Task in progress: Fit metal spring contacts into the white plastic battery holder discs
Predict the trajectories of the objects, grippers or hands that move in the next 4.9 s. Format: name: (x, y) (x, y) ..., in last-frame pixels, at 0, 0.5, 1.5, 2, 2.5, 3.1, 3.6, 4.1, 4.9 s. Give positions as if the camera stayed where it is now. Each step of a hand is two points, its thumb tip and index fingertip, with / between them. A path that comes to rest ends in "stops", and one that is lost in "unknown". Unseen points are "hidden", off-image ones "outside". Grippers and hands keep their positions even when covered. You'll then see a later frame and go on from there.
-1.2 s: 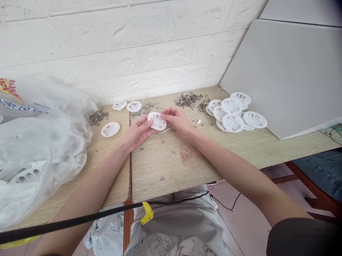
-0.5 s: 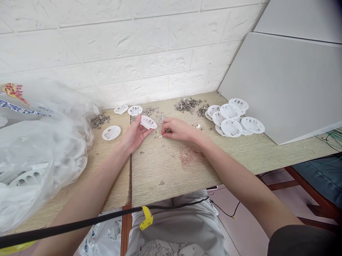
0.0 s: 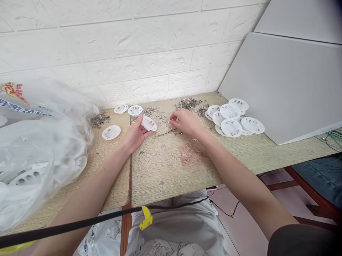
white plastic battery holder disc: (149, 124) (150, 124) (155, 129) (153, 128) (153, 127) (155, 129) (155, 130) (153, 127) (155, 129)
small metal spring contact: hidden (172, 121) (159, 127) stops
left hand: (143, 113)/(147, 118) (145, 114)/(149, 119) (153, 119)/(157, 126) (151, 117)/(155, 125) (150, 117)/(154, 124) (155, 121)/(155, 125) (158, 123)/(158, 125) (151, 117)/(155, 124) (154, 119)/(157, 127)
right hand: (171, 121)/(171, 122) (174, 122)/(174, 124) (160, 125)/(159, 130) stops

